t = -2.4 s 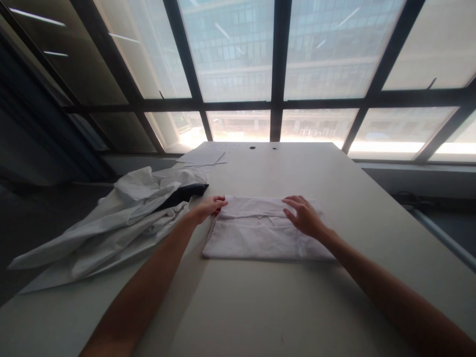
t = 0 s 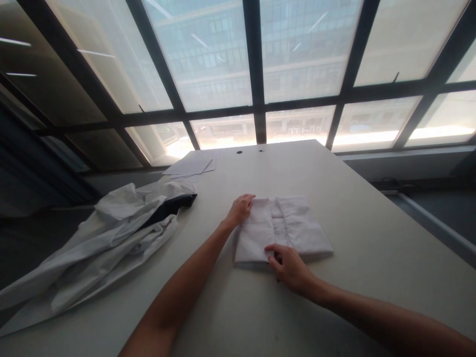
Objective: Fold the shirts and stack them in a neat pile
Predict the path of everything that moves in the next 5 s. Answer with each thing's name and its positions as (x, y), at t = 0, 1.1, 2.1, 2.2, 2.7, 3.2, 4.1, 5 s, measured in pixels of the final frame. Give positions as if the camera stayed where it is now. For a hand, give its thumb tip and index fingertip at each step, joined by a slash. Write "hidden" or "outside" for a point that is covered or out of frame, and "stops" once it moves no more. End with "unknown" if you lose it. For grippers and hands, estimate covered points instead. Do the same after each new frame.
white shirt: (281, 230) (284, 230) (284, 229) (285, 228) (285, 228) (286, 228) (283, 225) (266, 224)
left hand: (251, 203)/(257, 197) (272, 215)/(269, 204) (270, 211)/(271, 200) (276, 217)/(275, 205) (279, 226)/(276, 212) (273, 217)/(273, 209) (274, 219)/(274, 207) (278, 253)/(278, 253)
right hand: (269, 257)/(262, 252) (280, 254)/(274, 252) (254, 280)/(249, 251) (255, 273)/(249, 261) (307, 206)/(307, 203) (308, 207)/(310, 211) (295, 203)/(291, 199) (257, 208)/(258, 194)

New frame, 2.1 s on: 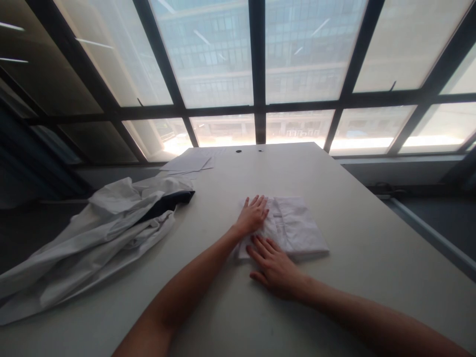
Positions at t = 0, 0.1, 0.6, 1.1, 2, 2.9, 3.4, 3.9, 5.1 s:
white shirt: (281, 228) (282, 228) (282, 227) (283, 227) (279, 224) (261, 223) (257, 232) (256, 227) (260, 232)
left hand: (268, 210)/(269, 200) (273, 216)/(273, 204) (276, 225)/(273, 211) (271, 216)/(271, 208) (272, 219)/(271, 206) (275, 251)/(275, 251) (229, 230)/(223, 246) (247, 260)/(261, 243) (273, 223)/(281, 216)
right hand: (251, 277)/(246, 249) (252, 270)/(247, 259) (304, 206)/(304, 203) (306, 207)/(307, 211) (293, 203)/(289, 198) (255, 207)/(256, 193) (241, 222)/(240, 216) (271, 255)/(262, 235) (289, 254)/(269, 240)

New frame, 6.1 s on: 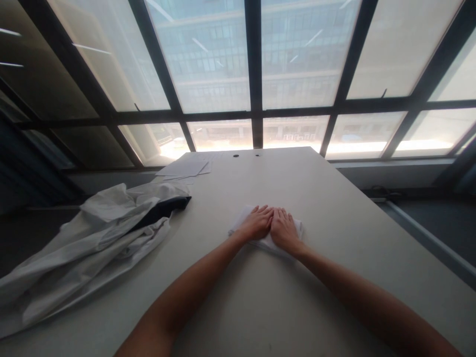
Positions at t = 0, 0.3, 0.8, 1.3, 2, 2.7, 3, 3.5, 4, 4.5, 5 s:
white shirt: (266, 230) (268, 231) (268, 231) (270, 230) (291, 225) stops
left hand: (274, 220)/(279, 212) (264, 214)/(268, 207) (246, 206)/(249, 202) (254, 218)/(260, 210) (239, 207)/(243, 204) (270, 250)/(282, 229) (264, 235)/(281, 230) (277, 228)/(282, 228) (283, 224)/(277, 210) (275, 225)/(268, 211) (241, 203)/(245, 201)
right hand: (275, 220)/(274, 209) (276, 228)/(286, 214) (308, 219)/(310, 215) (280, 250)/(269, 235) (291, 236)/(291, 221) (320, 235)/(306, 220) (324, 225)/(309, 221) (312, 214)/(306, 210) (288, 215)/(291, 206) (310, 209)/(312, 203) (269, 237)/(272, 219)

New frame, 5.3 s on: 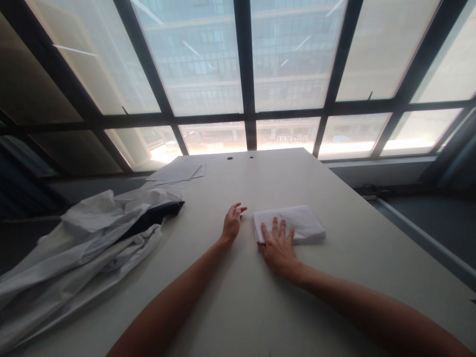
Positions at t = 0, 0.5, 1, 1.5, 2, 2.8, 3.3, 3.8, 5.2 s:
white shirt: (288, 224) (289, 222) (316, 193) (318, 176) (317, 175) (319, 179) stops
white shirt: (88, 228) (88, 228) (88, 228) (88, 228) (88, 228) (88, 228) (88, 228) (88, 228) (80, 237)
left hand: (241, 208)/(242, 204) (241, 208)/(242, 202) (243, 209)/(243, 202) (244, 210)/(244, 203) (246, 210)/(245, 202) (256, 225)/(259, 217) (258, 226)/(262, 217) (258, 225)/(260, 214) (66, 255)/(67, 258)
right hand: (258, 244)/(262, 223) (259, 244)/(259, 225) (293, 200)/(295, 192) (300, 182)/(302, 178) (300, 189)/(301, 182) (311, 192)/(320, 189) (290, 205)/(292, 198) (259, 223)/(256, 213) (260, 222)/(257, 214)

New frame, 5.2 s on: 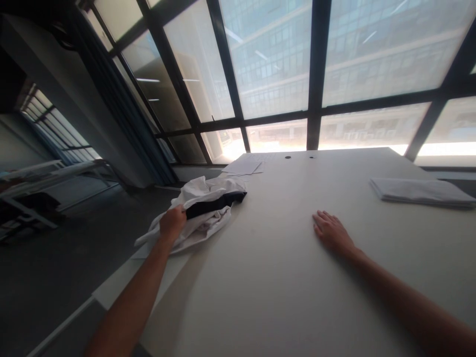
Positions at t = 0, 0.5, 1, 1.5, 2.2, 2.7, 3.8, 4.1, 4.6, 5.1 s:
white shirt: (190, 201) (213, 201) (279, 214) (287, 213) (297, 219) (315, 243) (313, 251) stops
left hand: (184, 210)/(184, 212) (246, 197)/(247, 197) (328, 245)/(331, 234) (331, 241)/(334, 241) (281, 209)/(284, 207) (297, 229)/(286, 235) (295, 221)/(298, 216) (295, 222)/(298, 218) (300, 214)/(299, 215) (299, 212)/(300, 214)
right hand: (316, 225)/(313, 216) (316, 225)/(313, 215) (326, 208)/(318, 205) (325, 215)/(321, 205) (331, 211)/(325, 200) (349, 216)/(349, 225) (350, 208)/(351, 207) (375, 195)/(378, 190) (345, 203)/(345, 207) (346, 218)/(344, 215)

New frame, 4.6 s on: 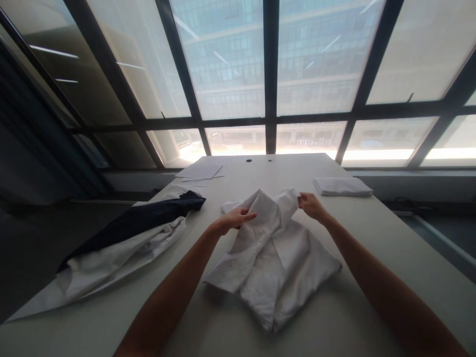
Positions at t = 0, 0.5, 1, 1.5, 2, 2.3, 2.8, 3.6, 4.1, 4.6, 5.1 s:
white shirt: (273, 253) (273, 252) (279, 267) (282, 283) (276, 282) (259, 268) (242, 246) (243, 245) (237, 241) (239, 230) (255, 261)
left hand: (259, 217)/(258, 218) (258, 216)/(259, 218) (259, 232)/(263, 231) (268, 251)/(275, 248) (262, 247)/(266, 249) (249, 222)/(246, 227) (231, 210)/(230, 212) (231, 211)/(229, 212) (293, 266)/(292, 246) (263, 225)/(269, 226) (269, 258)/(280, 247)
right hand: (295, 202)/(296, 206) (297, 215)/(296, 212) (302, 201)/(299, 201) (287, 227)/(280, 206) (289, 216)/(284, 214) (312, 197)/(316, 201) (314, 203)/(313, 201) unknown

